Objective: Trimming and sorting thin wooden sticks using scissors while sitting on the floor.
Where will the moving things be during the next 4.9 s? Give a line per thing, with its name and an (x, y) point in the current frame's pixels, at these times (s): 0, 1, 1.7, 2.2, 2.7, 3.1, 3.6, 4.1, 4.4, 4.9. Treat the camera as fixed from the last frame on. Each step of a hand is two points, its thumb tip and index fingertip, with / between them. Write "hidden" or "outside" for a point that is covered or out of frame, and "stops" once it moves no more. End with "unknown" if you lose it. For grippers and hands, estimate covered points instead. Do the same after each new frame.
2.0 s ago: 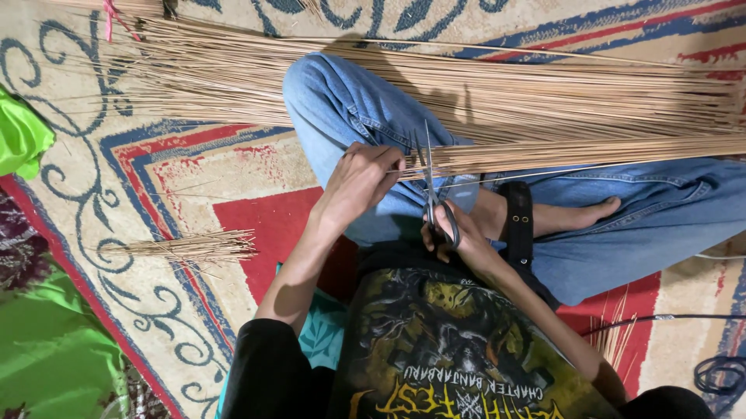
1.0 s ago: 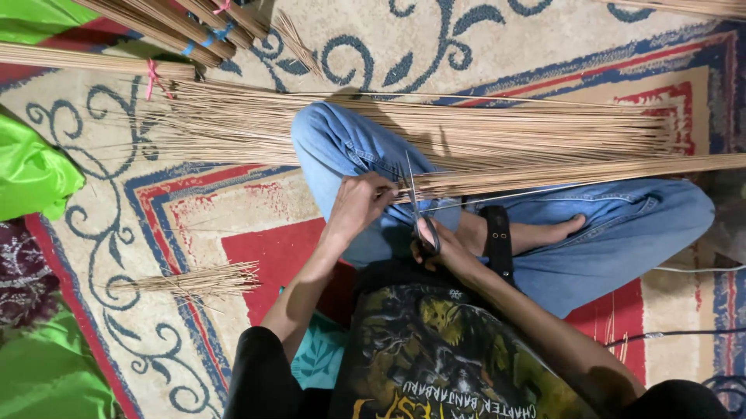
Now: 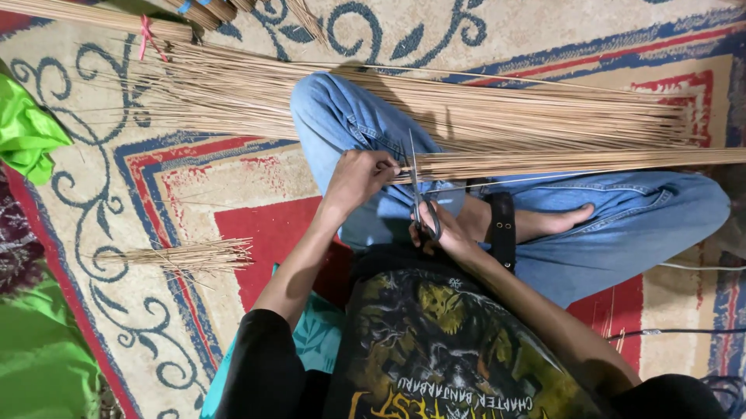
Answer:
black-handled scissors: (417, 192) (412, 192) (415, 194) (417, 199) (436, 102) (404, 32) (397, 19) stops
long stick bundle with a pink band: (618, 159) (595, 156) (589, 159) (587, 155) (584, 150) (584, 150) (584, 150) (584, 150) (584, 150) (595, 151)
short thin stick piece: hidden hidden hidden hidden (358, 127) (326, 92) (294, 15) hidden hidden hidden
left hand: (394, 172)/(395, 172) (394, 166)/(394, 166) (392, 164)/(397, 163) (390, 159)/(394, 156) (359, 129)/(361, 132) (326, 70)/(328, 74) outside/(288, 2) outside (320, 37)/(320, 30) (390, 155)/(388, 143)
right hand: (421, 201)/(414, 221) (414, 201)/(414, 219) (417, 202)/(413, 217) (413, 219)/(417, 219) (433, 126)/(441, 115) (407, 44)/(408, 39) (315, 12)/(310, 12) (333, 15)/(327, 15) (366, 70)/(358, 66) (418, 162)/(411, 153)

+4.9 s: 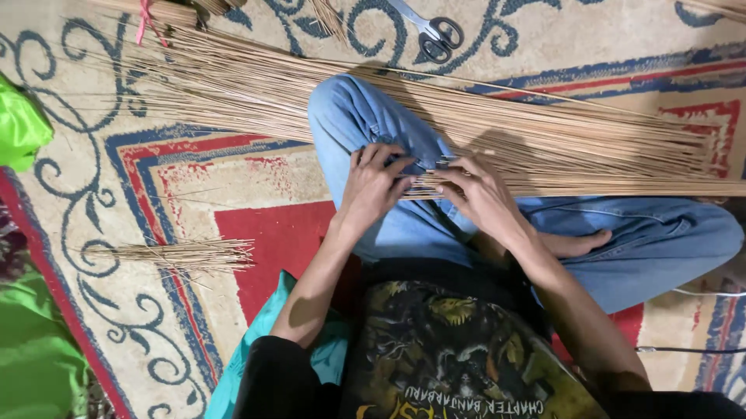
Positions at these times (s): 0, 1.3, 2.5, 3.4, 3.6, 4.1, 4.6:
black-handled scissors: (423, 24) (423, 24) (426, 41) (462, 250) (455, 249) (431, 223) (430, 222)
long stick bundle with a pink band: (624, 187) (623, 193) (595, 122) (638, 204) (637, 204) (632, 199) (627, 198)
left hand: (415, 178)/(412, 165) (413, 182)/(409, 183) (412, 111)/(405, 121) (407, 192)/(408, 189) (406, 191)/(409, 189) (405, 198)/(409, 195) (410, 199)/(410, 200)
right hand: (442, 187)/(436, 177) (454, 162)/(449, 155) (435, 68)/(441, 57) (461, 268)/(450, 265) (455, 269)/(443, 283) (436, 236)/(424, 265) (432, 237)/(423, 261)

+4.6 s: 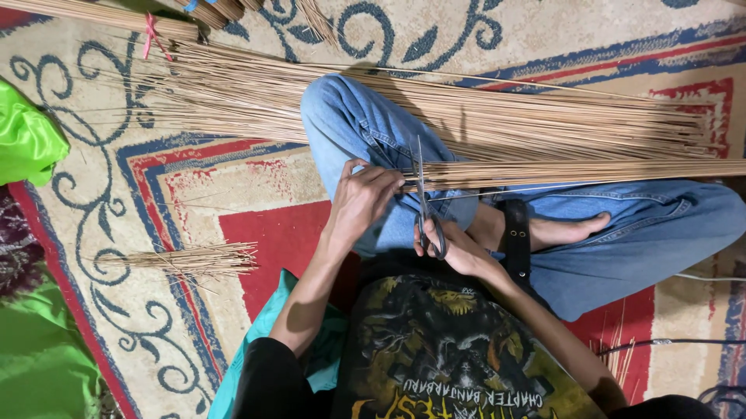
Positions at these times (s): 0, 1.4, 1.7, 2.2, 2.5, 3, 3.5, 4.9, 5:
black-handled scissors: (423, 206) (426, 202) (458, 165) (419, 39) outside stops
long stick bundle with a pink band: (618, 170) (608, 169) (612, 163) (612, 163) (612, 163) (612, 163) (612, 163) (631, 169) (633, 167)
short thin stick piece: hidden hidden (370, 144) (353, 103) (320, 47) hidden hidden hidden hidden
left hand: (401, 182)/(401, 184) (394, 172)/(396, 172) (368, 149)/(371, 145) (349, 85)/(350, 85) (316, 29)/(317, 32) outside (351, 73)/(350, 65) (415, 189)/(412, 186) (418, 184)/(414, 185)
right hand: (424, 218)/(417, 246) (422, 223)/(424, 248) (445, 188)/(436, 197) (427, 65)/(433, 52) (406, 12)/(415, 6) (345, 8)/(343, 1) (388, 94)/(385, 90) (462, 186)/(473, 178) (464, 180)/(476, 174)

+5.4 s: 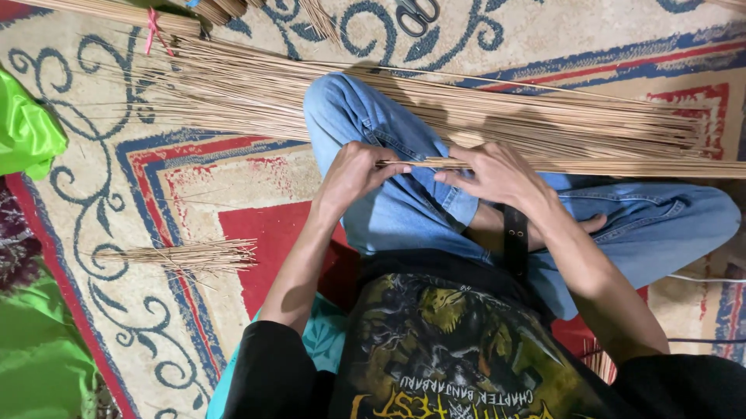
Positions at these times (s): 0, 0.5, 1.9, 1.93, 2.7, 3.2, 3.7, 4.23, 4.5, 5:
long stick bundle with a pink band: (629, 168) (636, 163) (625, 163) (621, 160) (606, 159) (553, 150) (481, 148) (418, 143) (499, 164) (557, 168)
left hand: (409, 170)/(399, 172) (399, 152)/(392, 140) (367, 148)/(402, 143) (366, 152)/(400, 141) (435, 161)/(451, 143) (412, 126)/(436, 158) (365, 119)/(378, 150) (359, 121)/(372, 147) (414, 132)/(415, 162) (399, 124)/(399, 152)
right hand: (440, 179)/(456, 167) (445, 159)/(456, 152) (508, 175)/(526, 156) (507, 173)/(525, 158) (510, 167)/(524, 163) (521, 166)/(540, 162) (476, 171)/(495, 164) (506, 181)/(521, 176) (514, 190)/(528, 180) (592, 205)/(614, 200)

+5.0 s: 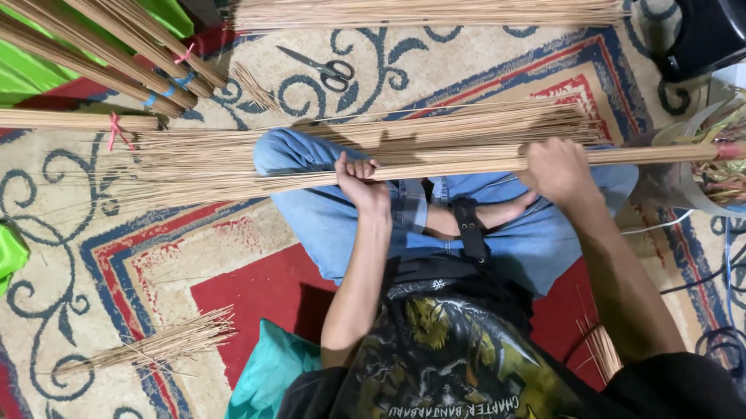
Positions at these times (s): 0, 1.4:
long stick bundle with a pink band: (490, 165) (537, 173)
left hand: (344, 153)/(351, 176) (418, 166)/(432, 185)
right hand: (520, 176)/(536, 170) (454, 194)/(459, 186)

